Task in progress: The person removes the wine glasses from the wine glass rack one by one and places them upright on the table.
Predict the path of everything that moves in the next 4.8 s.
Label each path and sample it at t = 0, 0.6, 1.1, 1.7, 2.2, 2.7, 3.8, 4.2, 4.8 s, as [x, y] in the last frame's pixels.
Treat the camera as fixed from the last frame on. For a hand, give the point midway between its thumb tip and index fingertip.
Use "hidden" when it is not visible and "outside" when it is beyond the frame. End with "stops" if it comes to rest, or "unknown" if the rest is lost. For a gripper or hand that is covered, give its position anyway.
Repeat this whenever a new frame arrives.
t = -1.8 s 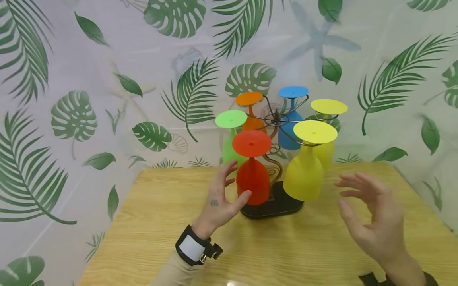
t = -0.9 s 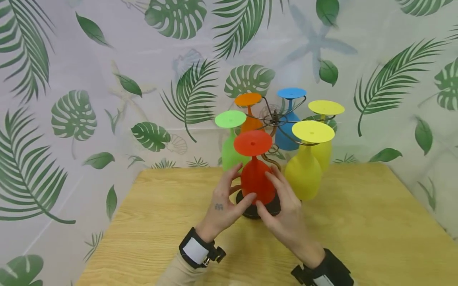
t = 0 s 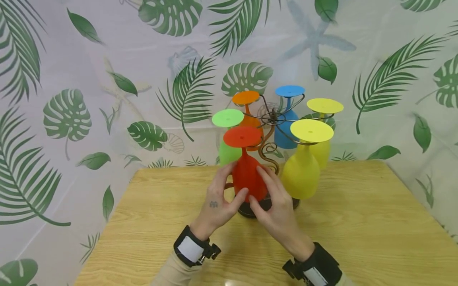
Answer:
red plastic wine glass: [248, 168] [254, 165] [258, 164] [264, 165] [266, 168] [262, 175] [263, 209] [261, 219] [263, 225]
left hand: [249, 172] [256, 169] [260, 167] [265, 167] [266, 171] [262, 177] [263, 207] [259, 210] [256, 205]
right hand: [259, 179] [264, 176] [267, 175] [272, 177] [274, 181] [272, 188] [278, 210] [268, 215] [270, 218]

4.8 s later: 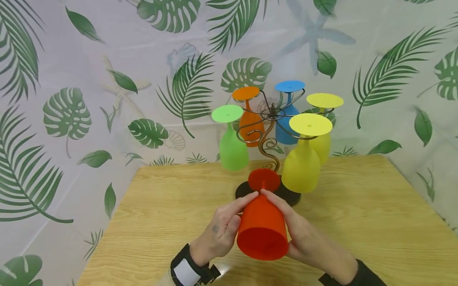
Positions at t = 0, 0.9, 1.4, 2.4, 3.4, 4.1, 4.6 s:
left hand: [256, 200] [259, 195] [259, 198] [257, 194] [274, 173] [297, 171] [294, 174]
right hand: [270, 213] [270, 207] [270, 208] [269, 209] [320, 160] [310, 155] [305, 161]

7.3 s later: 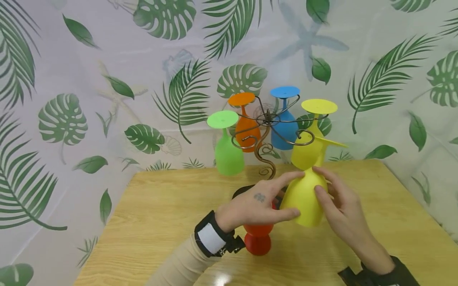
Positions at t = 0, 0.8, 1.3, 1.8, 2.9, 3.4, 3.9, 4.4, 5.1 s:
yellow plastic wine glass: [308, 189] [306, 196] [304, 203] [304, 210] [306, 203] [300, 209] [298, 217] [296, 221] [294, 223]
left hand: [304, 188] [302, 194] [301, 189] [300, 187] [290, 183] [288, 189] [290, 199] [289, 203] [287, 204]
right hand: [314, 175] [317, 187] [314, 196] [313, 202] [310, 203] [305, 206] [303, 210] [301, 212] [298, 214]

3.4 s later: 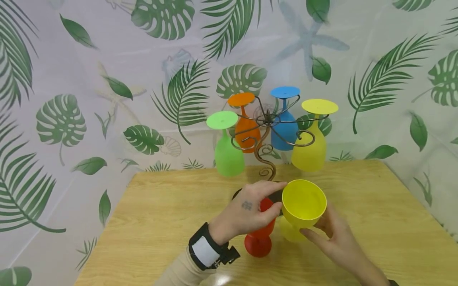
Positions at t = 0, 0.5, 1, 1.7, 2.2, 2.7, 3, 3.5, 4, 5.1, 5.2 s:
yellow plastic wine glass: [301, 211] [298, 217] [299, 219] [296, 222] [295, 225] [291, 233] stops
left hand: [288, 190] [290, 201] [289, 204] [288, 205] [287, 204] [273, 190] [261, 180] [245, 168] [235, 164] [230, 148] [230, 148]
right hand: [305, 207] [303, 211] [301, 213] [299, 215] [299, 217] [312, 203] [315, 191] [291, 168] [271, 163] [244, 155] [242, 156]

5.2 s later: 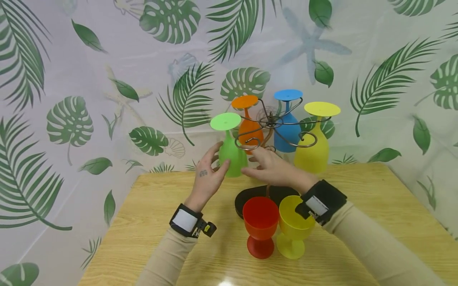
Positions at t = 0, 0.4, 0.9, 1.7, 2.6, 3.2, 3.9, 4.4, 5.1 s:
green plastic wine glass: [231, 149] [228, 148] [229, 145] [234, 145] [238, 148] [238, 151] [235, 155] [231, 159] [229, 171]
left hand: [234, 150] [231, 148] [231, 146] [237, 144] [240, 148] [240, 151] [237, 154] [233, 158] [231, 170]
right hand: [245, 157] [243, 156] [241, 155] [245, 154] [248, 161] [249, 162] [246, 163] [242, 167] [242, 180]

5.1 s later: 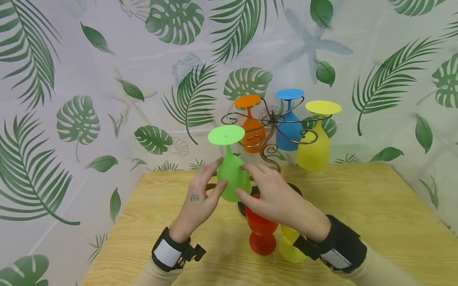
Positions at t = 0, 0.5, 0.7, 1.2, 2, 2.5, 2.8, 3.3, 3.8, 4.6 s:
green plastic wine glass: [232, 168] [242, 179] [248, 184] [257, 197] [260, 209] [262, 217] [264, 222] [265, 226] [277, 224] [290, 208]
left hand: [234, 167] [242, 176] [246, 180] [254, 187] [257, 192] [258, 198] [259, 200] [260, 199] [265, 198] [271, 190]
right hand: [245, 177] [256, 190] [265, 193] [276, 200] [280, 211] [276, 214] [276, 219] [278, 218] [286, 214] [299, 204]

